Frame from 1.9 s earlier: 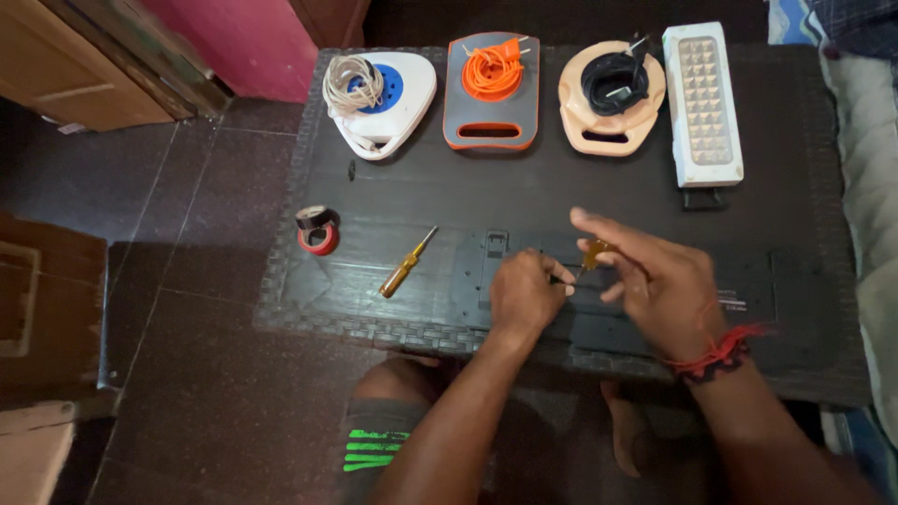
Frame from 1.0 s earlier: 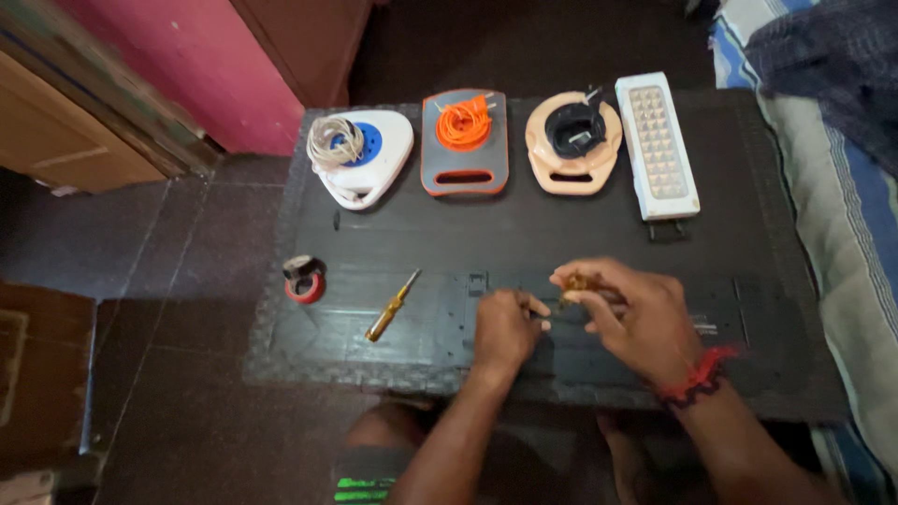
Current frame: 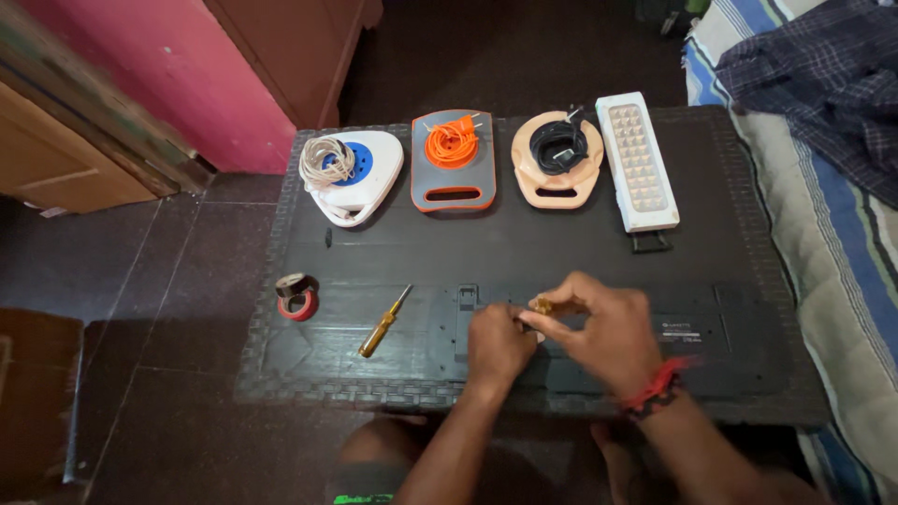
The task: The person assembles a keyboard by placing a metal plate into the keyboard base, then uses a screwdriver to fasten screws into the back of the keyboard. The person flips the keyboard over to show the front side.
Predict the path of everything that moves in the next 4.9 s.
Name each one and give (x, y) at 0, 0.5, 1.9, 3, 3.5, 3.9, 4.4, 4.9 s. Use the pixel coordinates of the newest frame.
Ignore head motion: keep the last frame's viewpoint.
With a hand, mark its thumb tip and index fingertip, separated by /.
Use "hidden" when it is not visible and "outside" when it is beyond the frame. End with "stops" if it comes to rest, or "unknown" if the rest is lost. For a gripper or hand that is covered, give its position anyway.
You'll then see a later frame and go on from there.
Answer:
long yellow screwdriver: (540, 307) (554, 304) (561, 298) (557, 303) (573, 301) (563, 294) (599, 283) (767, 346)
left hand: (539, 329)/(529, 317) (541, 335)/(537, 321) (542, 333)/(538, 320) (542, 336)/(538, 323) (542, 334)/(538, 324) (537, 338)/(532, 318) (532, 312)/(524, 294) (484, 307)/(446, 298)
right hand: (531, 312)/(546, 296) (560, 295)/(542, 252) (539, 303)/(546, 269) (560, 298)/(540, 265) (546, 300)/(559, 262) (563, 290)/(551, 258) (586, 267)/(612, 269) (757, 274)/(763, 315)

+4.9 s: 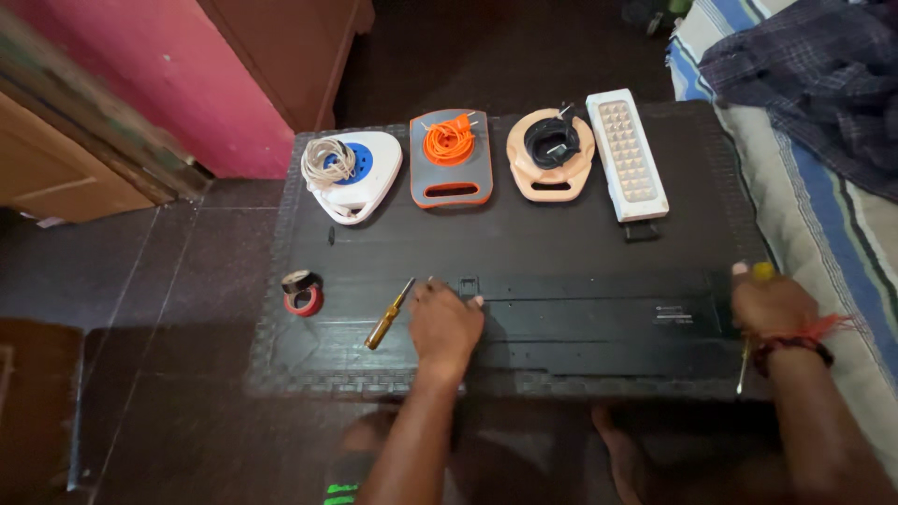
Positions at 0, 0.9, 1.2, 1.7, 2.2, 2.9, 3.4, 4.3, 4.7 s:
black keyboard with orange keys: (596, 323) (613, 292) (609, 308) (595, 316) (592, 317) (614, 341) (614, 384) (599, 340) (588, 334)
long yellow screwdriver: (751, 330) (788, 326) (801, 342) (777, 355) (791, 351) outside outside (388, 361) (362, 341)
short amber screwdriver: (389, 316) (389, 316) (389, 316) (389, 316) (389, 316) (389, 316) (389, 316) (396, 324) (352, 318)
left hand: (479, 300)/(443, 292) (414, 268)/(424, 263) (412, 269)/(424, 266) (424, 315)/(424, 304) (441, 321)/(416, 315) (489, 346)/(452, 313) (720, 439)/(722, 404) (403, 336)/(400, 323) (378, 330)/(374, 321)
right hand: (739, 261)/(746, 301) (812, 265)/(805, 266) (814, 276)/(802, 277) (793, 282)/(782, 282) (750, 285)/(763, 300) outside (838, 480)/(862, 453) (466, 386)/(465, 359) (471, 385)/(468, 363)

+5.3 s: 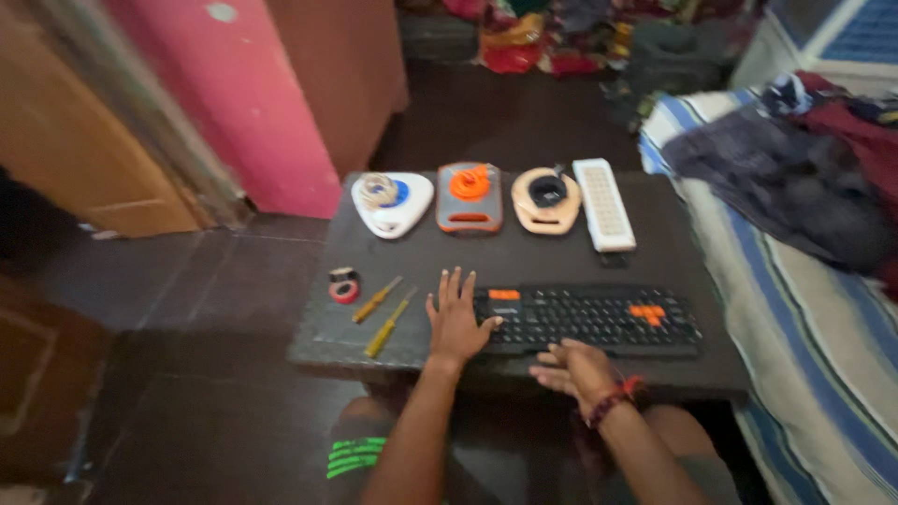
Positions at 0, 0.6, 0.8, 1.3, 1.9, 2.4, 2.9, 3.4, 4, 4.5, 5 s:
black keyboard with orange keys: (582, 318) (571, 319) (580, 326) (635, 312) (494, 263) (555, 296) (569, 309) (577, 316) (561, 288) (574, 158) (565, 63)
left hand: (495, 320)/(465, 275) (532, 351)/(504, 288) (545, 358)/(514, 303) (578, 332)/(551, 328) (511, 289)/(499, 275) (425, 280)/(444, 264) (433, 304)/(445, 303) (428, 337)/(445, 327) (402, 313)/(423, 299) (359, 191)/(390, 183) (266, 112)/(322, 111)
right hand: (556, 347)/(560, 339) (576, 361)/(569, 361) (588, 361)/(578, 362) (628, 339)/(640, 325) (623, 320)/(603, 314) (706, 309)/(690, 304) (712, 315)/(704, 320) (682, 315)/(673, 308) (652, 308)/(644, 303) (723, 166)/(724, 174) outside

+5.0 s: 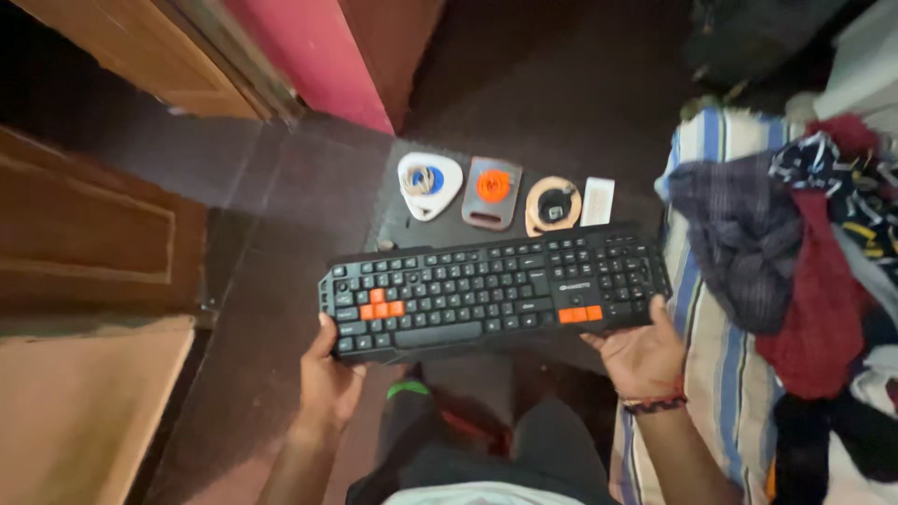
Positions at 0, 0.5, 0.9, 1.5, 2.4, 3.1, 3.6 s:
black keyboard with orange keys: (491, 292) (464, 297) (427, 267) (292, 210) (234, 209) (358, 147) (289, 34)
left hand: (324, 315)/(352, 301) (277, 331)/(318, 313) (241, 309)/(285, 297) (132, 263)/(177, 248) outside/(95, 178) (144, 122)/(186, 126) outside/(257, 13)
right hand: (662, 298)/(625, 279) (641, 275)/(617, 266) (620, 225)/(590, 211) (453, 228)/(505, 192) (285, 213)/(265, 171) (321, 163)/(352, 152) (337, 77)/(343, 53)

